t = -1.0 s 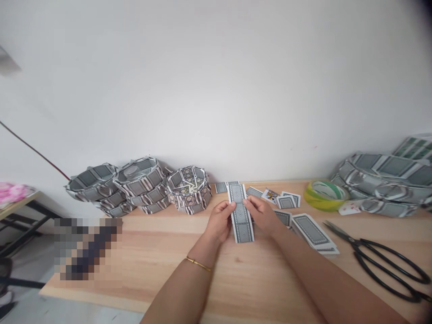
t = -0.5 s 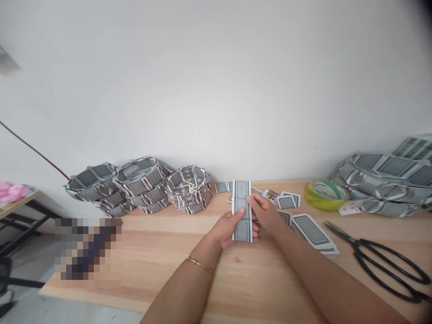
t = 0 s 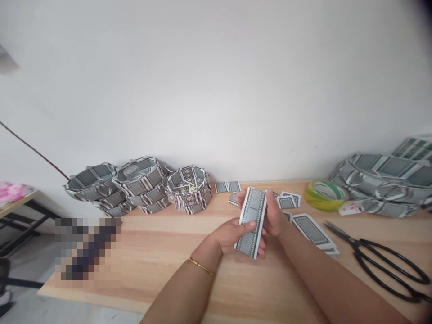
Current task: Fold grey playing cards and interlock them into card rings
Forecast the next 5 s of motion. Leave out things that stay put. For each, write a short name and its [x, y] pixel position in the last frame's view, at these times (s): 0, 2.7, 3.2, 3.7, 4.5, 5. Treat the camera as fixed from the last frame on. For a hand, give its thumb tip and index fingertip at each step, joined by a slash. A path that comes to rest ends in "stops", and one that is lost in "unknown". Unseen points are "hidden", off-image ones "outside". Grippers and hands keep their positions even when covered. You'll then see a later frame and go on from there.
left hand: [253, 222]/[263, 232] [261, 232]/[261, 233] [261, 232]/[260, 221] [263, 233]/[259, 221] [262, 235]/[260, 228] [255, 228]/[263, 231]
right hand: [269, 189]/[243, 194] [245, 201]/[235, 208] [244, 205]/[232, 211] [243, 207]/[232, 214] [241, 207]/[234, 217] [255, 194]/[245, 204]

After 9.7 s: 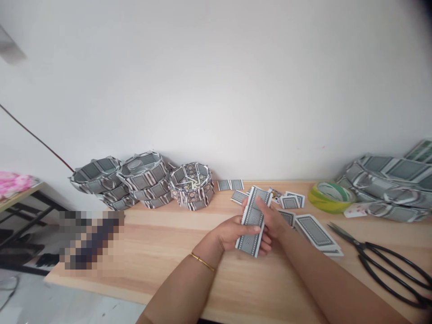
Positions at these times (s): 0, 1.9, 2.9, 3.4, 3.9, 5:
folded grey playing card strip: [253, 222] [247, 227] [224, 197] [223, 204] stops
left hand: [260, 230]/[267, 232] [251, 213]/[260, 228] [221, 194]/[231, 190] [202, 188]/[221, 187] [210, 190]/[225, 190] [206, 188]/[221, 189]

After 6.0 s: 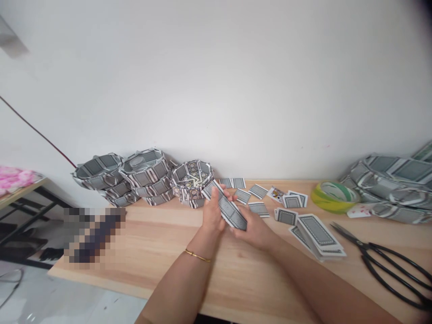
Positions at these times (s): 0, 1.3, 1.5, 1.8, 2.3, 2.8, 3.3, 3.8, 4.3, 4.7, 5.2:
folded grey playing card strip: [225, 205] [225, 206] [225, 206] [225, 203] [229, 196] [235, 190] [247, 198] [246, 197] [247, 205] [244, 207] [249, 212]
left hand: [215, 187]/[224, 187] [214, 187]/[225, 187] [213, 187]/[226, 187] [215, 188]/[230, 187] [236, 197]/[235, 193] [239, 198]/[240, 195] [249, 207]/[250, 207] [242, 200]/[242, 204] [250, 208]/[250, 208] [242, 200]/[239, 206] [249, 206]/[249, 208]
right hand: [233, 227]/[226, 201] [233, 231]/[226, 204] [232, 231]/[226, 206] [232, 228]/[225, 207] [236, 213]/[233, 210] [243, 205]/[241, 208] [249, 200]/[251, 207] [244, 203]/[241, 202] [248, 200]/[248, 206] [245, 203]/[243, 208] [250, 199]/[255, 209]

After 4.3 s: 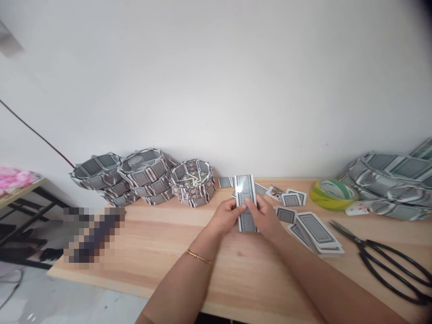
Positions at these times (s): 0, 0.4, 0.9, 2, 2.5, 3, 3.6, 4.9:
folded grey playing card strip: [246, 203] [243, 205] [248, 211] [246, 206] [245, 202] [240, 197] [242, 195] [245, 201]
left hand: [249, 206]/[250, 207] [241, 199]/[238, 205] [248, 205]/[248, 206] [250, 208]/[251, 207] [248, 207]/[249, 205] [243, 200]/[243, 201] [245, 203]/[246, 200] [250, 207]/[251, 206]

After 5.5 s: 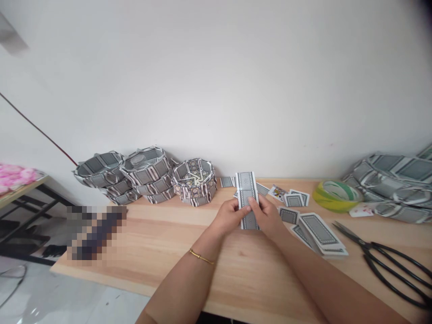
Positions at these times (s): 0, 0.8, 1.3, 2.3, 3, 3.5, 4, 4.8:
folded grey playing card strip: [248, 201] [241, 194] [244, 194] [244, 194] [243, 195] [243, 195] [245, 195] [247, 199]
left hand: [253, 208]/[253, 207] [247, 201]/[247, 198] [250, 205]/[251, 201] [245, 199]/[245, 201] [244, 200]/[245, 201] [247, 202]/[248, 199] [249, 203]/[250, 202] [249, 203]/[249, 204]

